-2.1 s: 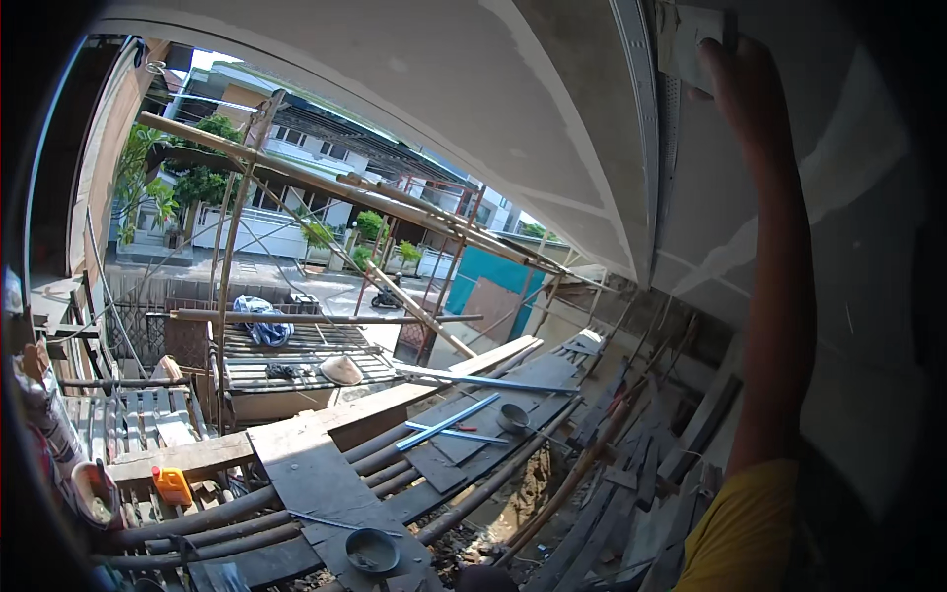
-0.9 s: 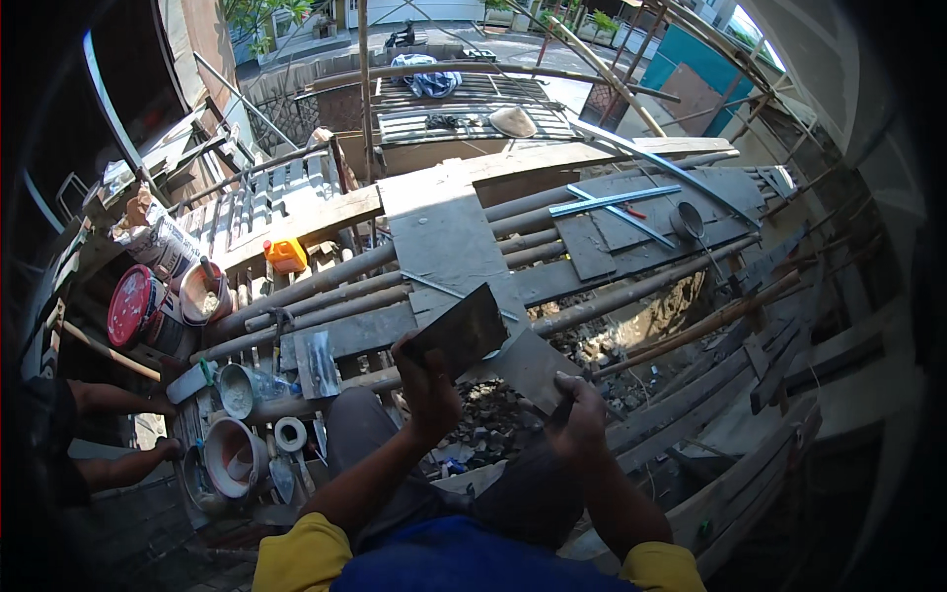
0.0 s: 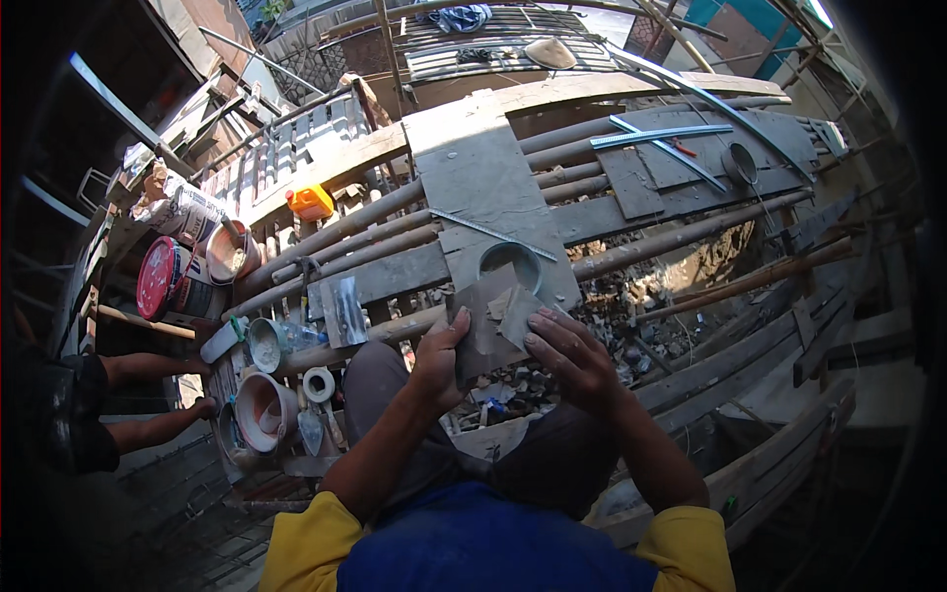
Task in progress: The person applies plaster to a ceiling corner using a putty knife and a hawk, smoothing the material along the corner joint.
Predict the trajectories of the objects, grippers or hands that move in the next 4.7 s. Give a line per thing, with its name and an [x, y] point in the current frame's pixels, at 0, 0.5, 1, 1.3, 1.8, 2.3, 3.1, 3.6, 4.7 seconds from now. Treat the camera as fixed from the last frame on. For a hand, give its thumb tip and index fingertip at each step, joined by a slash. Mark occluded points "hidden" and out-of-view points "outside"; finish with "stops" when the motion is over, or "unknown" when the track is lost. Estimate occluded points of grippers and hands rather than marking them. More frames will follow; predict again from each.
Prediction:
metal putty knife: [524, 318] [649, 345] [637, 494] [648, 557] [703, 500] [765, 432] [738, 429] [735, 372] [753, 220]
wide black-handled plaster blade (hawk): [484, 323] [433, 333] [449, 501] [441, 552] [485, 514] [630, 492] [652, 477] [682, 418] [681, 245]
left hand: [464, 315]/[488, 311] [418, 322]/[441, 316] [430, 481]/[442, 481] [420, 528]/[434, 528] [458, 499]/[475, 500] [614, 486]/[608, 491] [632, 464]/[630, 469] [667, 407]/[665, 413] [671, 226]/[671, 231]
right hand: [551, 353]/[533, 335] [659, 354]/[656, 344] [652, 498]/[649, 494] [675, 558]/[665, 555] [724, 500]/[713, 498] [775, 435]/[768, 437] [751, 431]/[742, 432] [747, 371]/[737, 377] [762, 234]/[756, 223]

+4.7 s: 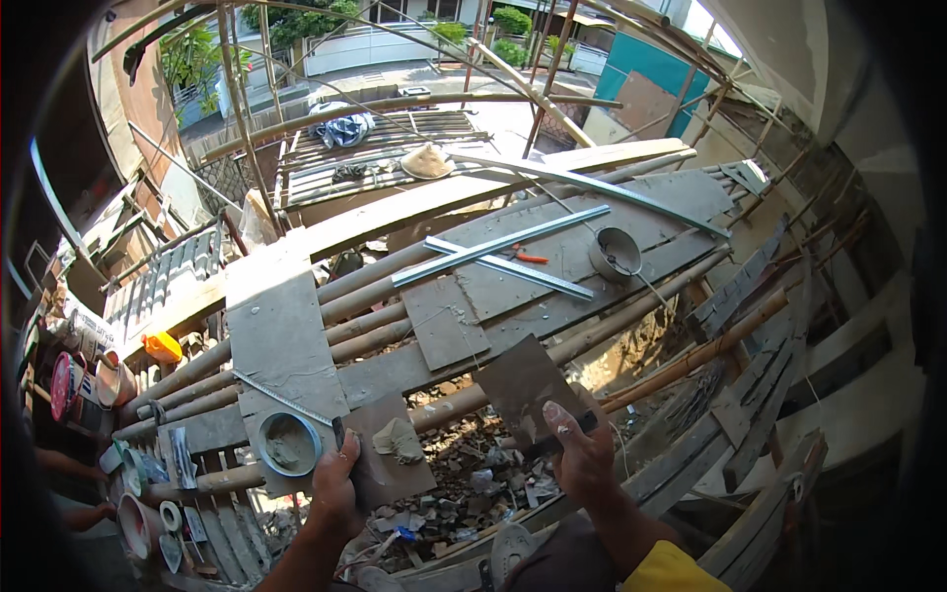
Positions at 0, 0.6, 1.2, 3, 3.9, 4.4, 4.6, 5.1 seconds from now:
metal putty knife: [530, 391] [469, 370] [508, 353] hidden hidden hidden hidden hidden
wide black-handled plaster blade (hawk): [386, 451] [329, 321] [385, 325] [387, 372] [432, 390] [467, 402] [460, 399] [407, 401]
left hand: [352, 433]/[378, 429] [289, 332]/[320, 307] [330, 306]/[371, 291] [307, 352]/[350, 291] [349, 371]/[399, 315] [387, 384]/[436, 325] [386, 385]/[433, 323] [321, 384]/[398, 327]
right hand: [546, 413]/[542, 391] [478, 377]/[485, 358] [573, 424]/[520, 402] unknown

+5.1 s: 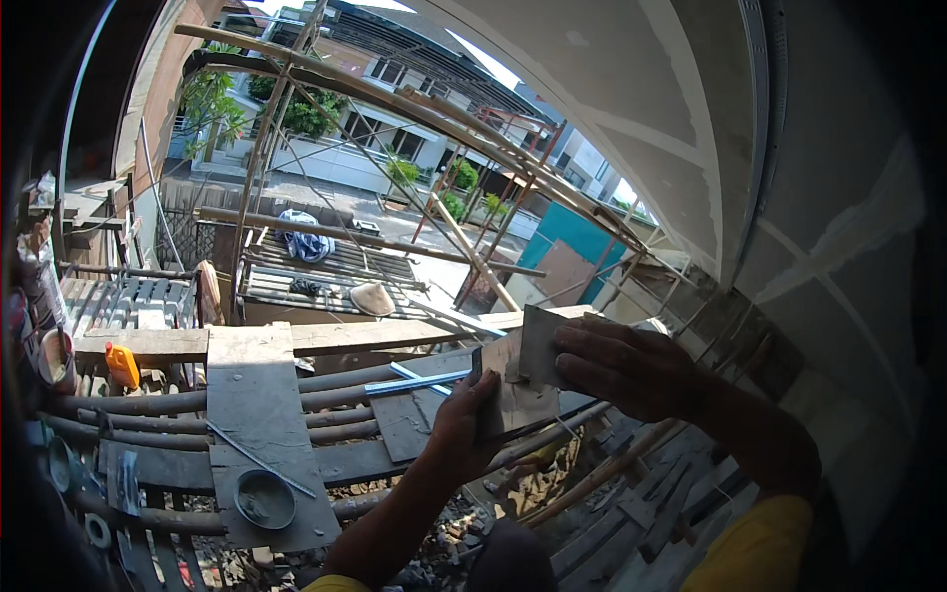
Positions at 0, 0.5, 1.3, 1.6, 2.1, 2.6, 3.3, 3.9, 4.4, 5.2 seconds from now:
metal putty knife: [550, 345] [579, 348] [783, 14] hidden outside outside outside outside hidden outside
wide black-handled plaster blade (hawk): [516, 383] [500, 376] [496, 376] [509, 382] [514, 386] [522, 390] [529, 396] [527, 402] [531, 400] [551, 406]
left hand: [490, 375]/[509, 364] [477, 368]/[481, 349] [470, 370]/[470, 355] [487, 375]/[486, 361] [488, 378]/[489, 364] [498, 382]/[501, 368] [506, 387]/[506, 373] [505, 394]/[507, 380] [508, 393]/[509, 380] [529, 399]/[531, 385]
right hand: [593, 362]/[570, 341] [609, 378]/[584, 365] [790, 24]/[786, 12] unknown

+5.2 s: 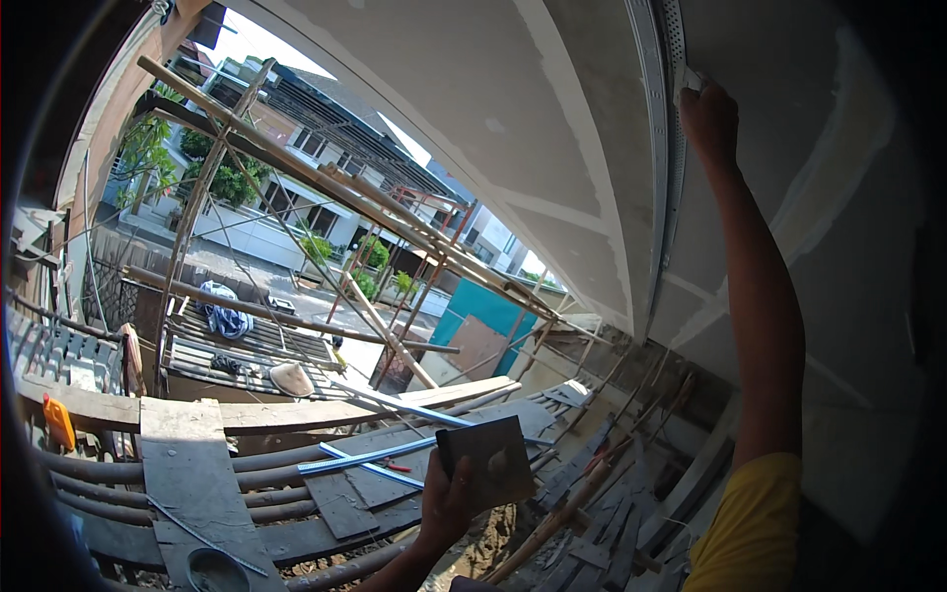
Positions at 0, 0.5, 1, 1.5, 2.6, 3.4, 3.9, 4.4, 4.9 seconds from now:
metal putty knife: [688, 81] [665, 32] [502, 431] [509, 500] [520, 466] [688, 152] [690, 41] [659, 20] [647, 68]
wide black-handled plaster blade (hawk): [487, 463] [485, 468] [471, 454] [449, 461] [463, 485] [463, 466] [469, 468] [472, 471] [486, 467]
left hand: [466, 459]/[466, 447] [461, 460]/[461, 447] [442, 450]/[456, 442] [436, 471]/[430, 460] [445, 479]/[450, 474] [442, 461]/[444, 449] [450, 463]/[454, 456] [453, 464]/[457, 458] [463, 464]/[469, 456]
right hand: [690, 85]/[692, 73] [668, 49]/[672, 31] [525, 463]/[507, 448] [531, 495]/[518, 491] [540, 481]/[526, 473] [697, 169]/[695, 151] [695, 47]/[699, 29] [662, 37]/[667, 20] [647, 88]/[641, 55]

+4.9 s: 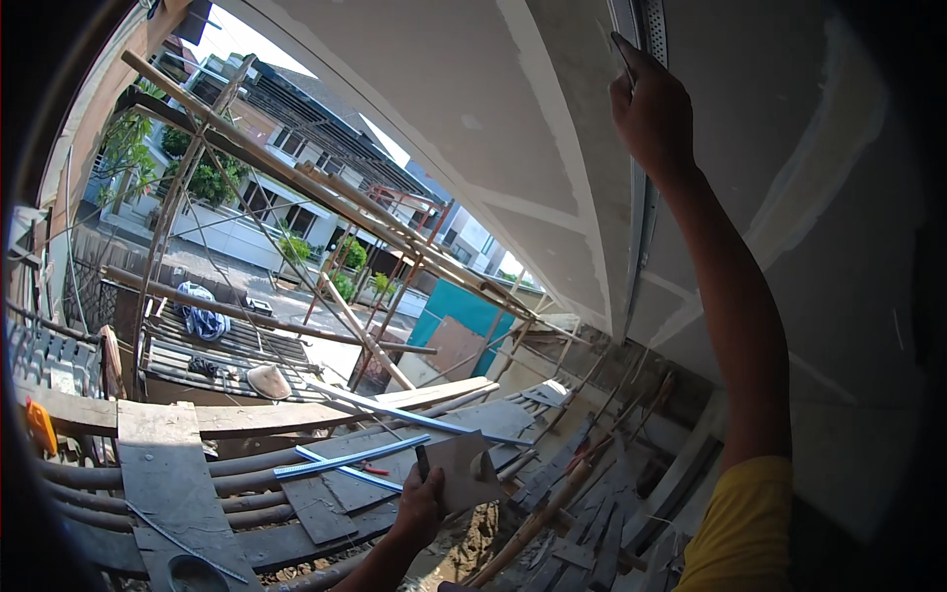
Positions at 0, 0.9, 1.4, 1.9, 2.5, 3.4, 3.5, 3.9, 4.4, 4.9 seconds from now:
metal putty knife: [621, 56] [636, 56] [639, 15] [640, 22] [645, 41] [659, 131] [620, 157] [463, 400] [656, 48] [648, 27]
wide black-handled plaster blade (hawk): [460, 471] [397, 424] [410, 436] [420, 457] [406, 456] [409, 450] [409, 450] [402, 438] [404, 444] [413, 450]
left hand: [436, 468]/[442, 460] [363, 436]/[369, 414] [369, 447]/[380, 425] [383, 460]/[392, 443] [372, 460]/[379, 443] [375, 455]/[385, 439] [374, 455]/[386, 440] [366, 442]/[383, 429] [367, 448]/[383, 437] [379, 451]/[390, 441]
right hand: [620, 77]/[615, 44] [646, 98]/[645, 56] [646, 33]/outside [649, 43]/[653, 9] [644, 72]/[652, 47] [656, 160]/[660, 133] [632, 198]/[632, 164] [498, 394]/[463, 409] [661, 69]/[663, 52] [648, 45]/[656, 30]

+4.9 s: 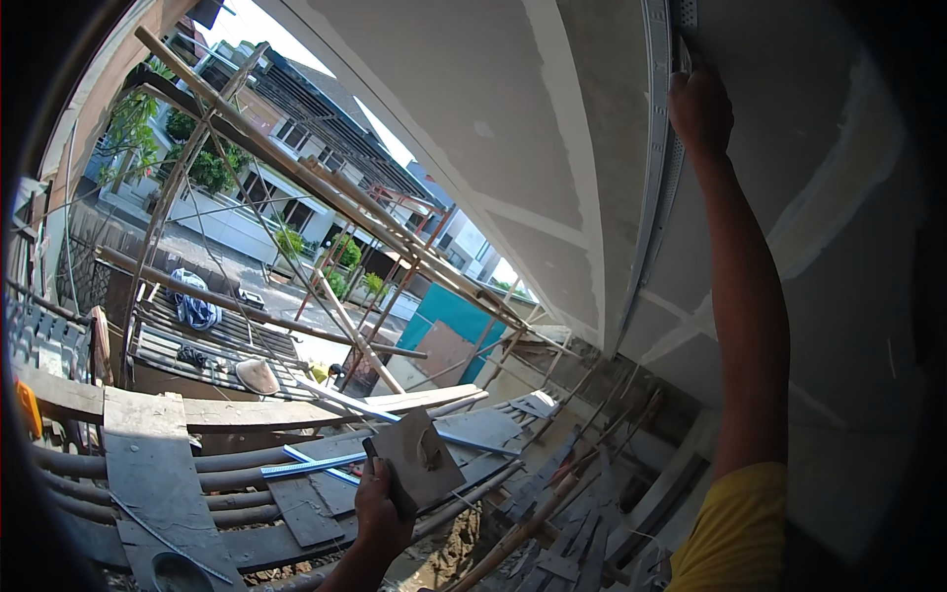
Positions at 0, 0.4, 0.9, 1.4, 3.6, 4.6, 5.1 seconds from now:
metal putty knife: [684, 53] [680, 65] [686, 37] [684, 40] [694, 122] [692, 61] outside
wide black-handled plaster blade (hawk): [414, 460] [416, 459] [424, 463] [424, 464] [429, 470] [444, 472] [458, 478]
left hand: [380, 459]/[391, 450] [382, 459]/[392, 456] [388, 463]/[400, 455] [391, 460]/[399, 457] [398, 464]/[410, 458] [404, 469]/[419, 457] [419, 473]/[434, 461]
right hand: [682, 71]/[690, 57] [677, 83]/[683, 69] [683, 54]/[689, 44] [672, 59]/[678, 42] [702, 115]/[713, 120] [691, 29]/[697, 46] outside

